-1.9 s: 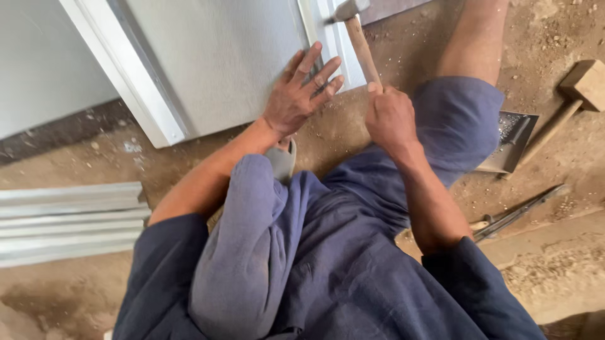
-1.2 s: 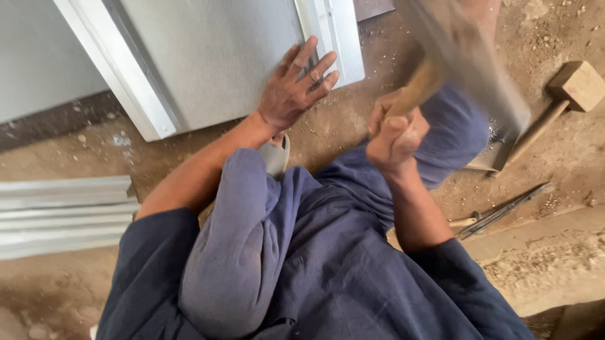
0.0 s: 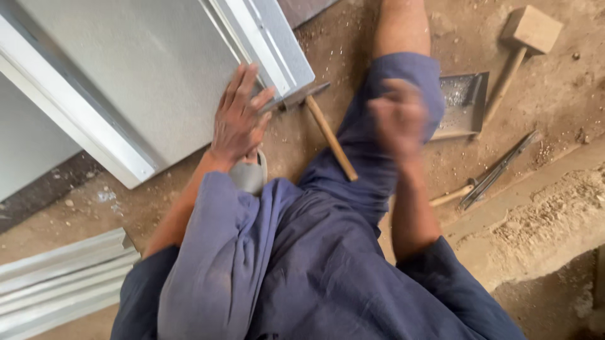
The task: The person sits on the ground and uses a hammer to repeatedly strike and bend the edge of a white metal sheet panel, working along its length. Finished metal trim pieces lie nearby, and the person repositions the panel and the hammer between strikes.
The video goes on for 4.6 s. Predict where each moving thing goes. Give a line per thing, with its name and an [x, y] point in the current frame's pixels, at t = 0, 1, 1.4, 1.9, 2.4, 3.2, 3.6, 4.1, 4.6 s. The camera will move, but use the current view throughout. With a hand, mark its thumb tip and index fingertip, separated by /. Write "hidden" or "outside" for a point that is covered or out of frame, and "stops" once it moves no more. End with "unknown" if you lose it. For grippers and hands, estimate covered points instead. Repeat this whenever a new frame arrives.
wooden-handled metal hammer: [321, 123] [321, 123] [321, 123] [321, 123] [321, 123] [319, 120] [321, 82] [272, 60] [271, 58]
metal panel with riveted ribs: [142, 71] [158, 97] [158, 97] [166, 100] [159, 98] [164, 99] [163, 97] [167, 105] [168, 105]
left hand: [266, 115]/[270, 93] [260, 121]/[266, 114] [266, 116]/[268, 109] [263, 105]/[271, 99] [257, 103]/[272, 96] [261, 106]/[277, 101] [262, 101]/[275, 98] [268, 103]/[275, 99] [268, 103]/[277, 98]
right hand: [380, 107]/[391, 91] [436, 124]/[437, 126] [455, 117]/[458, 117] [459, 105]/[455, 108] [287, 118]/[286, 115] [326, 145]/[335, 138] [347, 111]/[344, 134] [304, 92]/[305, 96] [299, 99]/[314, 113]

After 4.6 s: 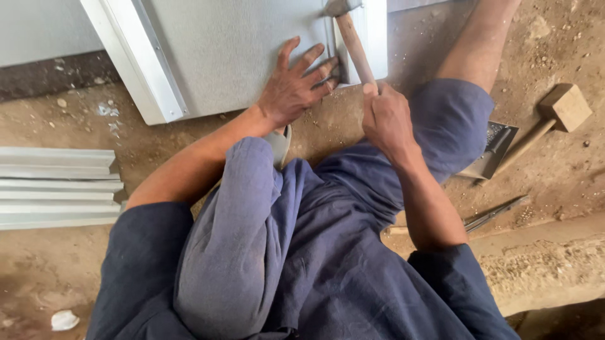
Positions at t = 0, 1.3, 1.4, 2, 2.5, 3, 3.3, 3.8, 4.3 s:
wooden-handled metal hammer: [354, 43] [361, 33] [386, 61] [374, 47] [388, 105] [369, 139] stops
metal panel with riveted ribs: [236, 52] [238, 42] [233, 53] [240, 48] [236, 49] [217, 23] [255, 33] [267, 14] outside
left hand: [322, 85]/[333, 84] [321, 87]/[329, 83] [321, 87]/[328, 82] [320, 87]/[328, 84] [321, 84]/[331, 83] [296, 54]/[324, 54] [292, 58]/[318, 60] [297, 59]/[324, 59] [340, 62]/[370, 41]
right hand: [362, 94]/[368, 113] [365, 89]/[366, 102] [379, 97]/[372, 96] [376, 95]/[369, 94] [366, 161]/[375, 172] [391, 132]/[404, 114] [483, 159]/[486, 156] [460, 150]/[465, 160] [524, 153]/[513, 151]

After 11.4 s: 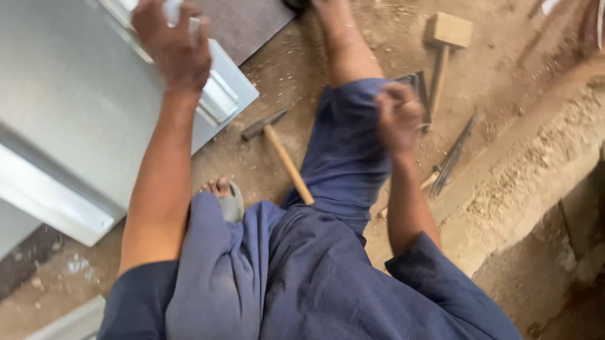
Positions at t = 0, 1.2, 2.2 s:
metal panel with riveted ribs: [90, 109] [90, 80] [117, 152]
left hand: [203, 3]/[197, 0] [177, 136]/[200, 107] [180, 127]/[209, 101]
right hand: [381, 95]/[386, 87] [405, 107]/[405, 105] [230, 123]/[226, 118]

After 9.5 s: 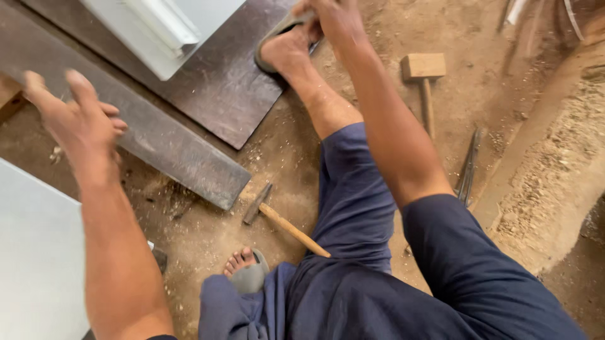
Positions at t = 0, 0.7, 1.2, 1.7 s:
plain flat metal sheet: [40, 250] [40, 250] outside outside
left hand: [72, 70]/[38, 67] [130, 299]/[124, 296] [109, 277]/[126, 268] [74, 285]/[85, 267]
right hand: outside/[299, 5] [259, 232]/[264, 233] [258, 227]/[264, 229] [199, 231]/[197, 240]

